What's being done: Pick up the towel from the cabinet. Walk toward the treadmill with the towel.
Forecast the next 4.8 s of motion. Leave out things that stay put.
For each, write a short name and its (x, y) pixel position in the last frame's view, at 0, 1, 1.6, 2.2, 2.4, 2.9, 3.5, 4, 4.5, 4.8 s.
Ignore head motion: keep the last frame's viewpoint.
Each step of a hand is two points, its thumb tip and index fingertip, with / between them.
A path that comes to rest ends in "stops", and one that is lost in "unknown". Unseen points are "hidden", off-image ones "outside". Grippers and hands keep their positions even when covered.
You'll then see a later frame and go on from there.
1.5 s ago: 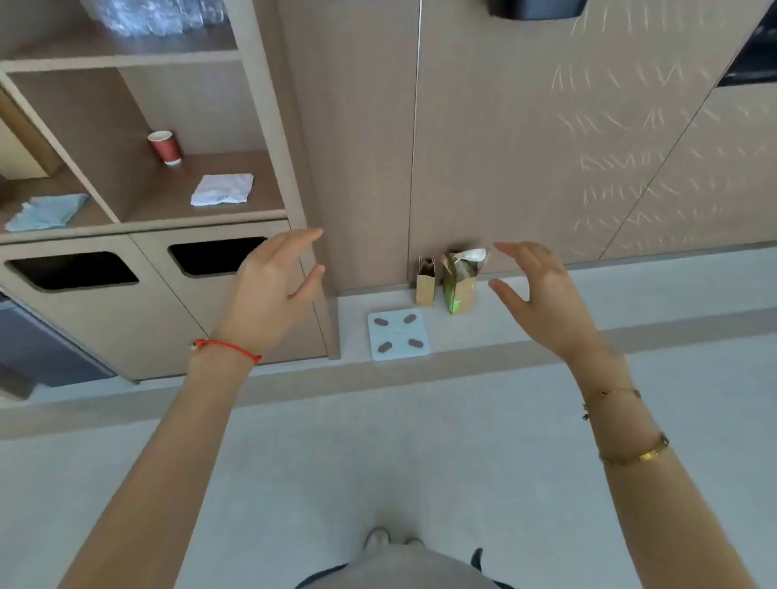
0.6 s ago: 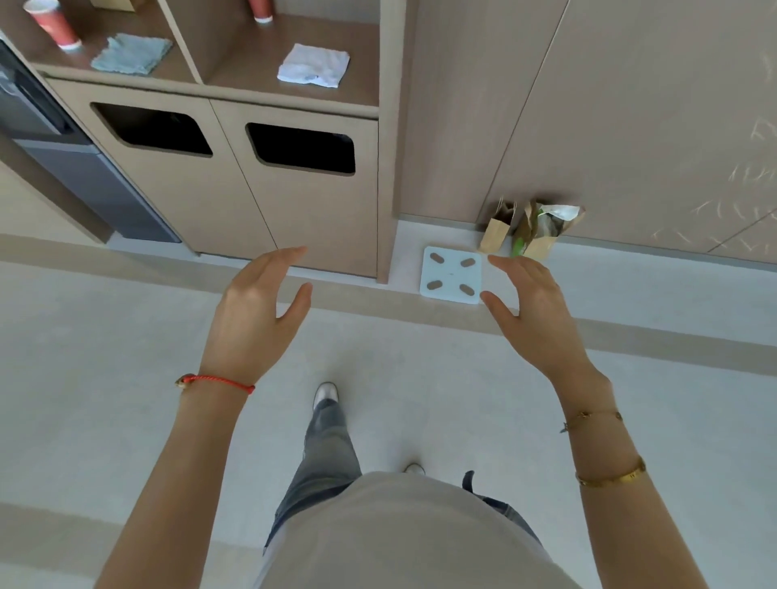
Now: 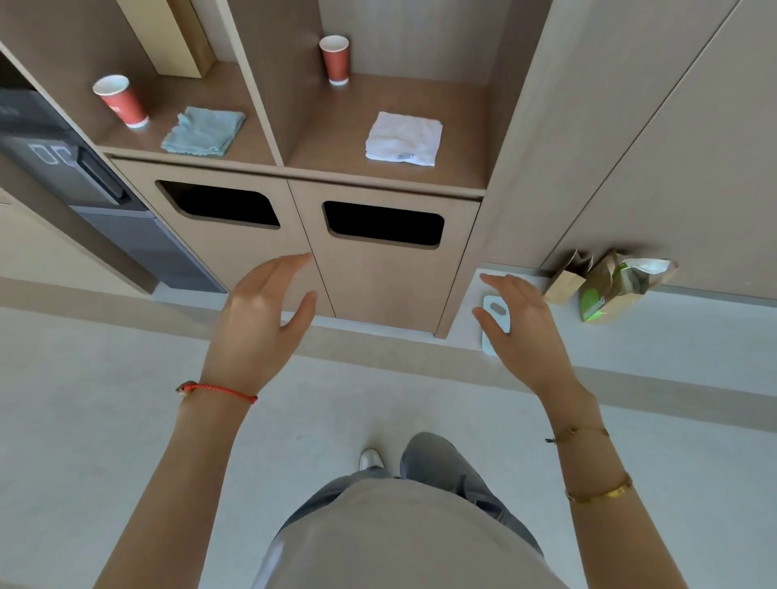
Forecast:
white towel: (404, 138) (404, 138) (401, 136) (396, 151) (402, 154) (450, 204) (534, 479) outside outside outside
left hand: (309, 296)/(306, 259) (324, 123)/(327, 104) (333, 147)/(335, 134) (335, 148)/(340, 141) (337, 140)/(344, 133) (380, 157)/(393, 150) (491, 351)/(514, 350) outside outside outside
right hand: (478, 310)/(484, 280) (419, 139)/(424, 123) (389, 147)/(413, 123) (403, 155)/(412, 145) (408, 159)/(420, 150) (447, 215)/(463, 208) (515, 507)/(542, 513) outside outside unknown

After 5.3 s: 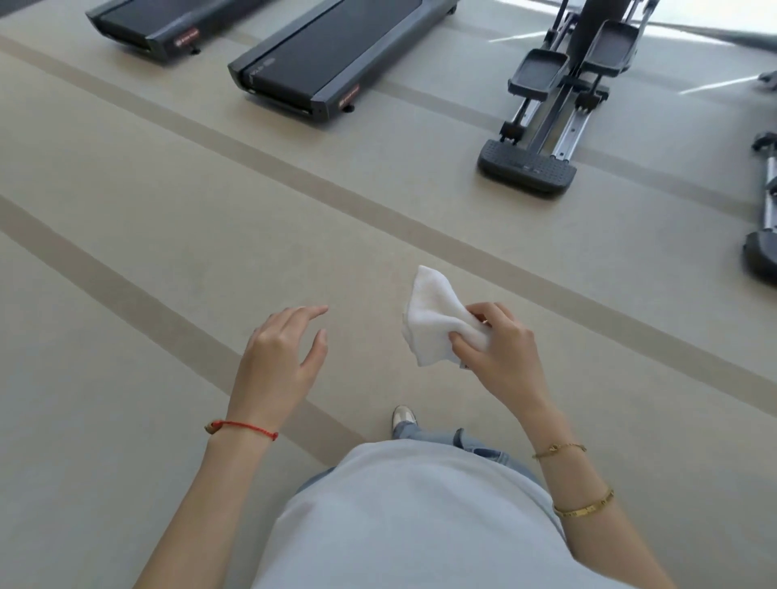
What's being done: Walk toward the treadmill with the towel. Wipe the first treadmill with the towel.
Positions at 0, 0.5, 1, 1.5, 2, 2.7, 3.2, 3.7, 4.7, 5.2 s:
white towel: (437, 318) (437, 170) (418, 53) (448, 1) outside outside outside outside outside outside
left hand: (317, 336)/(320, 315) (346, 172)/(348, 166) (344, 44)/(347, 41) outside outside outside outside outside outside outside
right hand: (456, 337)/(461, 317) (451, 180)/(455, 170) (426, 61)/(433, 54) (454, 6)/(460, 2) outside outside outside outside outside outside

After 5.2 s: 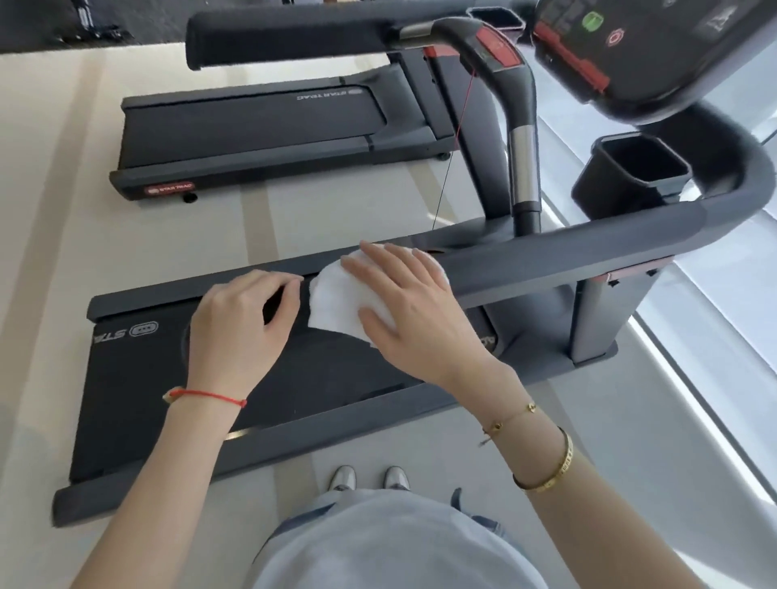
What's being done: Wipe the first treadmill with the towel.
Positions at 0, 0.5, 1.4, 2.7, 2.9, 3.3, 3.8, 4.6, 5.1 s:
white towel: (362, 295) (368, 302) (347, 301) (365, 297) (415, 287) (494, 268) (467, 271) (361, 292) (319, 299)
left hand: (287, 283)/(297, 286) (278, 283)/(289, 285) (219, 297)/(238, 291) (292, 287)/(292, 288) (324, 277)/(330, 280) (368, 255)/(375, 266) (364, 252)/(373, 261) (259, 278)/(268, 288) (226, 292)/(242, 291)
right hand: (368, 304)/(351, 248) (342, 286)/(343, 261) (324, 268)/(334, 267) (349, 266)/(356, 262) (406, 258)/(405, 250) (485, 237)/(477, 236) (453, 249)/(450, 245) (327, 271)/(351, 275) (280, 277)/(313, 284)

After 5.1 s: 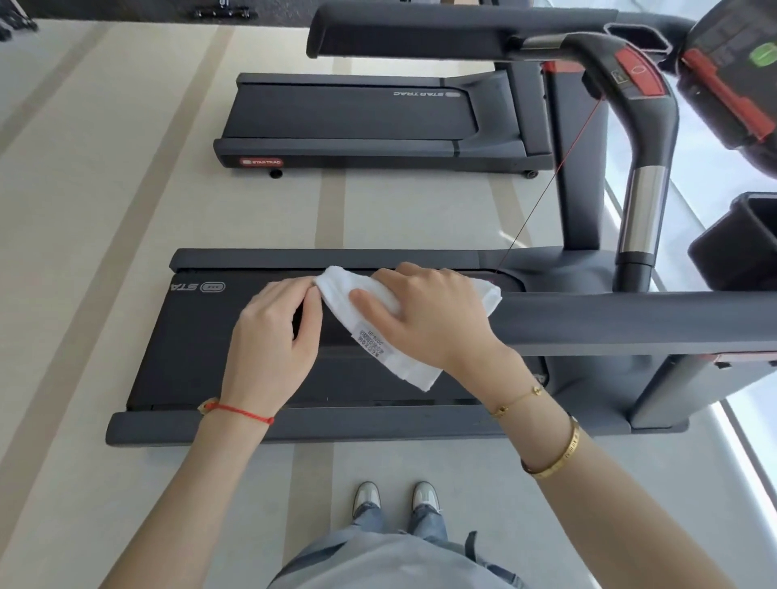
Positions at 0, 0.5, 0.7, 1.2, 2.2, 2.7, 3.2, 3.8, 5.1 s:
white towel: (392, 318) (397, 319) (395, 319) (391, 320) (438, 320) (425, 322) (392, 320) (394, 320) (607, 322)
left hand: (306, 293)/(320, 294) (306, 293)/(319, 300) (306, 292)/(322, 298) (304, 293)/(315, 306) (312, 294)/(329, 291) (311, 295)/(328, 292) (306, 293)/(316, 304) (308, 294)/(318, 304) (526, 299)/(527, 298)
right hand: (361, 289)/(389, 300) (368, 284)/(400, 304) (369, 296)/(381, 289) (363, 295)/(383, 292) (427, 288)/(432, 284) (411, 295)/(420, 284) (368, 291)/(380, 292) (368, 294)/(382, 288) (605, 298)/(594, 285)

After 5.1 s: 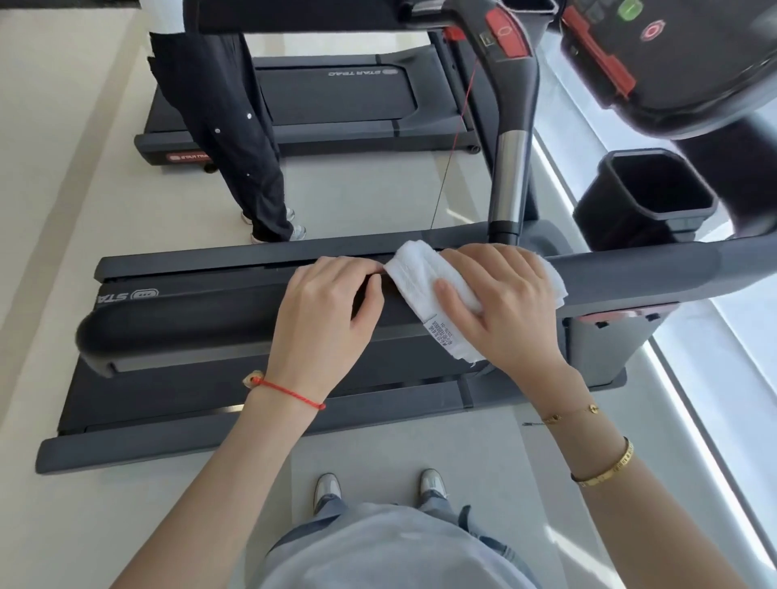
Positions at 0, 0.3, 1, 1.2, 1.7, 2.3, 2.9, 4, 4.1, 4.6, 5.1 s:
white towel: (456, 294) (538, 285) (601, 281) (600, 278) (618, 278) (601, 280) (588, 282) (363, 301) (330, 303) (278, 313) (212, 316)
left hand: (368, 279)/(375, 278) (432, 274)/(437, 271) (521, 266)/(521, 262) (534, 264)/(530, 265) (539, 259)/(535, 261) (535, 259)/(525, 268) (512, 263)/(507, 266) (273, 277)/(274, 296) (237, 279)/(239, 302) (145, 294)/(173, 295) (110, 297)/(133, 303)
right hand: (447, 270)/(447, 257) (533, 264)/(529, 249) (599, 247)/(588, 245) (597, 245)/(583, 248) (617, 244)/(601, 248) (597, 251)/(588, 258) (582, 253)/(571, 255) (330, 270)/(350, 278) (292, 274)/(317, 279) (239, 287)/(262, 276) (170, 293)/(202, 285)

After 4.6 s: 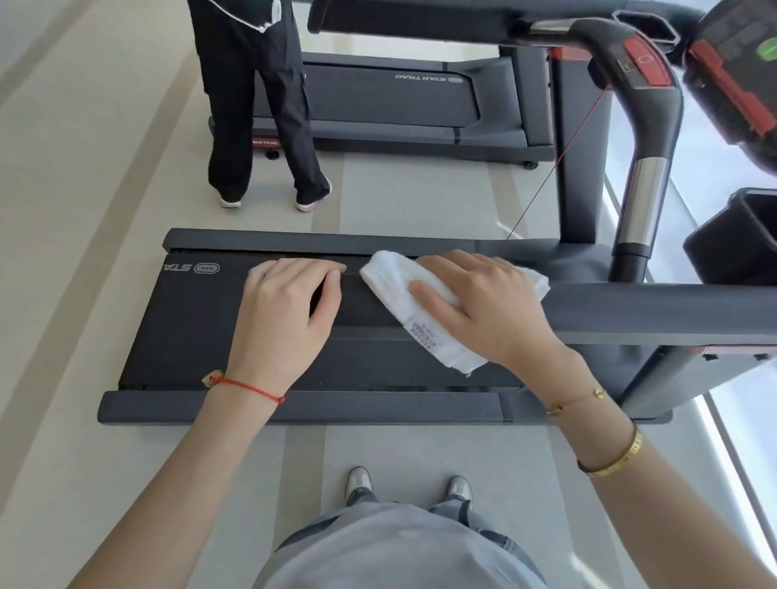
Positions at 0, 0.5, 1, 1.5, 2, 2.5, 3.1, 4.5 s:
white towel: (437, 306) (378, 301) (371, 301) (438, 304) (515, 306) (646, 309) (745, 314) outside
left hand: (326, 273)/(339, 277) (294, 272)/(303, 280) (293, 270)/(298, 284) (357, 274)/(359, 280) (448, 274)/(443, 284) (587, 280)/(572, 291) (659, 288)/(647, 288) outside/(739, 209)
right hand: (417, 278)/(415, 270) (354, 275)/(363, 271) (348, 265)/(368, 278) (426, 278)/(433, 269) (505, 276)/(503, 272) (639, 284)/(634, 278) (743, 285)/(726, 282) outside

